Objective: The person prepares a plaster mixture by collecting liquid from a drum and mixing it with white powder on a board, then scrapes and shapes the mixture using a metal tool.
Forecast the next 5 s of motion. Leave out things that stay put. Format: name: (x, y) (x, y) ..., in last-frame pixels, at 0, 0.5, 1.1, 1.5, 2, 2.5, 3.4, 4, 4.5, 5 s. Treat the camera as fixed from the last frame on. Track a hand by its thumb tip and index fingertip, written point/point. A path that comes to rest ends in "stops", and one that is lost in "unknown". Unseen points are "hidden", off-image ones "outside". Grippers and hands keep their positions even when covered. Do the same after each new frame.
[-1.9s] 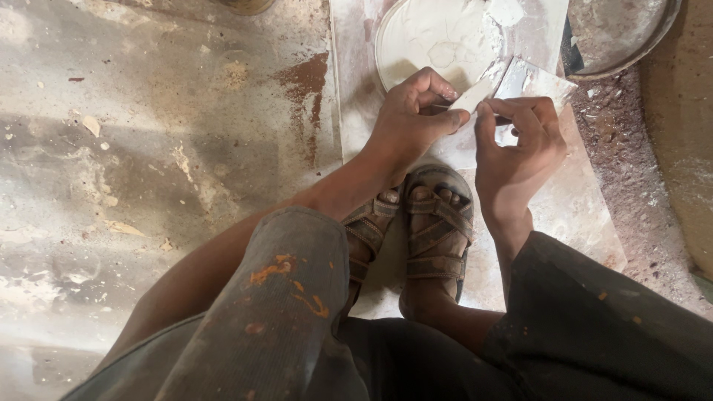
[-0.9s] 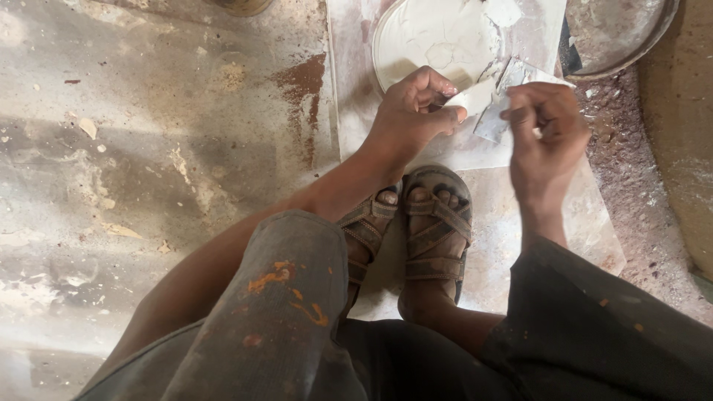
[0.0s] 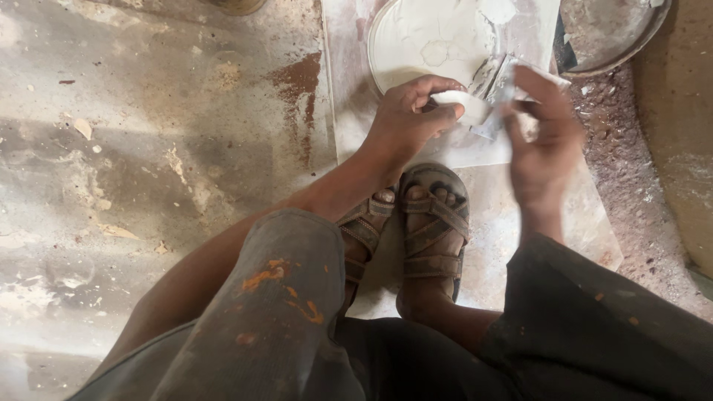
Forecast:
white plaster piece: (461, 105) (454, 97) (456, 101) (428, 88) (439, 122) (469, 111) (456, 111) (452, 106) stops
left hand: (459, 115)/(459, 93) (455, 109)/(459, 85) (461, 110)/(465, 92) (433, 96)/(435, 78) (419, 132)/(423, 119) (437, 126)/(437, 110) (444, 124)/(447, 90) (445, 125)/(451, 88) (443, 131)/(451, 95) (441, 117)/(453, 94)
right hand: (516, 107)/(523, 82) (459, 110)/(471, 98) (471, 106)/(473, 101) (474, 105)/(474, 102) (449, 120)/(468, 115) (478, 120)/(479, 107) (466, 123)/(472, 104) (455, 118)/(456, 114) (454, 116)/(460, 109) (455, 101)/(457, 98)

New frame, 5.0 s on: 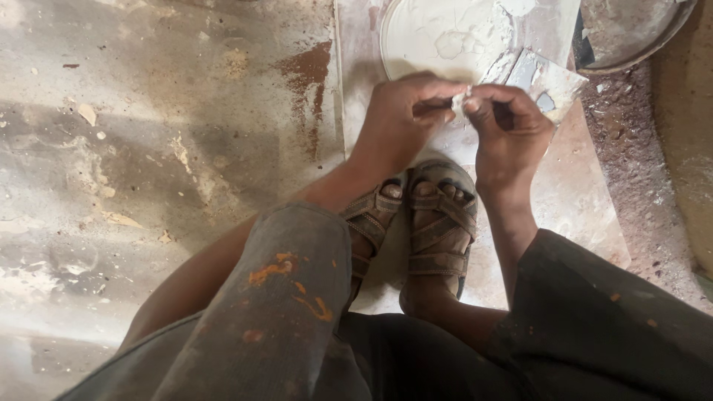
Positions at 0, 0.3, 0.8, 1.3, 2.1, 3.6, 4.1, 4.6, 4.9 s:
white plaster piece: (461, 102) (463, 94) (461, 104) (472, 122) hidden hidden hidden hidden hidden
rectangular metal scraper: (543, 87) (543, 87) (543, 87) (543, 87) (542, 89) (553, 89) (555, 70) stops
left hand: (453, 111)/(467, 87) (448, 97)/(469, 73) (457, 123)/(465, 86) (450, 138)/(467, 118) (403, 131)/(428, 122) (442, 72)/(456, 43) (500, 44)/(512, 46) (513, 46)/(503, 43) (502, 39)/(500, 44)
right hand: (469, 95)/(472, 92) (477, 85)/(483, 81) (479, 110)/(483, 96) (475, 127)/(481, 109) (493, 112)/(512, 89) (566, 90)/(571, 84) (593, 70)/(614, 52) (598, 67)/(625, 56) (598, 67)/(628, 54)

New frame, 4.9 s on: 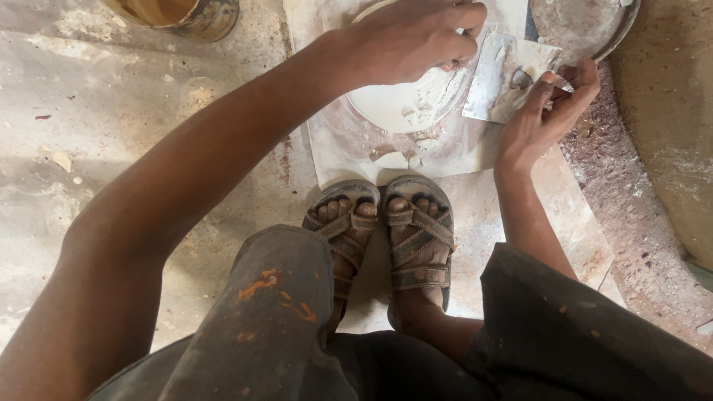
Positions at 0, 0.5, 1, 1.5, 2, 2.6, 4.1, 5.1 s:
left hand: (456, 55)/(454, 61) (459, 68)/(457, 65) (443, 60)/(441, 60) (445, 34)/(444, 37) (538, 45)/(606, 9) (458, 73)/(455, 72) (429, 34)/(441, 5) (437, 10)/(434, 6)
right hand: (553, 73)/(580, 59) (549, 72)/(578, 57) (543, 80)/(575, 57) (557, 80)/(583, 67) (565, 89)/(588, 74) (568, 89)/(585, 76) (532, 69)/(536, 73) (542, 67)/(539, 71)

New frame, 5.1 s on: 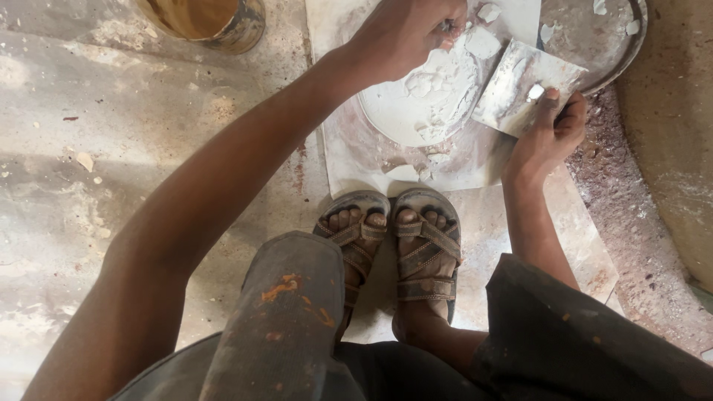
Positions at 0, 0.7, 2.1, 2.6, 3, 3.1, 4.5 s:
left hand: (452, 33)/(450, 29) (435, 39)/(434, 28) (428, 62)/(427, 55) (419, 23)/(419, 29) (517, 17)/(511, 6) unknown
right hand: (550, 90)/(547, 93) (552, 93)/(547, 99) (551, 92)/(545, 114) stops

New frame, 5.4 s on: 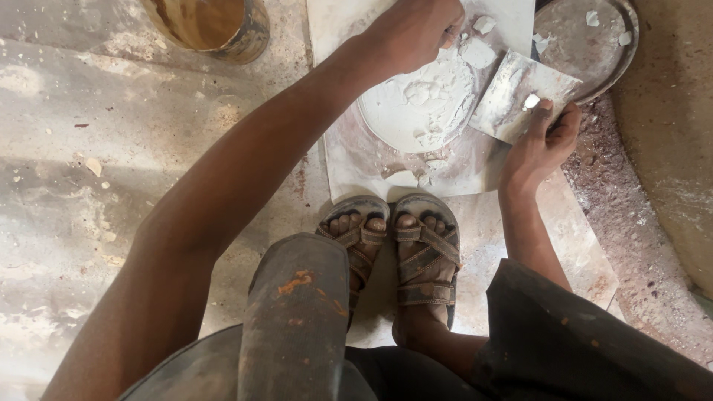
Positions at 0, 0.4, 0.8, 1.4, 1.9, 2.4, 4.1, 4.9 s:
rectangular metal scraper: (524, 99) (523, 98) (522, 97) (665, 71) (542, 88) stops
left hand: (432, 38)/(441, 40) (436, 33)/(442, 37) (443, 37)/(447, 36) (521, 48)/(529, 51) (449, 45)/(457, 47) (464, 52)/(465, 45) (443, 71)/(437, 73) (424, 70)/(416, 73)
right hand: (547, 103)/(541, 118) (545, 102)/(541, 112) (545, 101)/(541, 114) (668, 92)/(673, 79) (568, 96)/(563, 99) (562, 96)/(567, 90) stops

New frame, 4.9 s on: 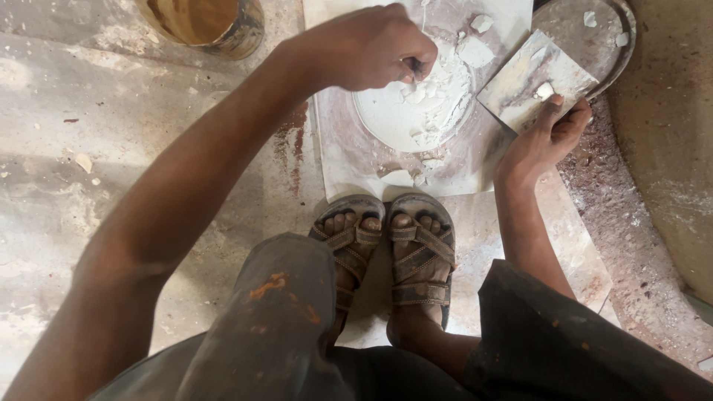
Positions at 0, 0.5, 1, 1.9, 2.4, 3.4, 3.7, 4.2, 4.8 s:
rectangular metal scraper: (537, 85) (539, 87) (537, 87) (535, 91) (510, 118) (507, 113) stops
left hand: (421, 69)/(414, 73) (461, 55)/(467, 34) (429, 61)/(435, 57) (418, 33)/(416, 33) (441, 77)/(447, 71) (466, 72)/(476, 59) (454, 77)/(459, 72) (442, 74)/(450, 64) (492, 72)/(478, 71)
right hand: (556, 98)/(564, 94) (559, 99)/(568, 91) (558, 100)/(568, 93) (554, 108)/(566, 98) (533, 128)/(557, 110) (526, 117)/(549, 105) stops

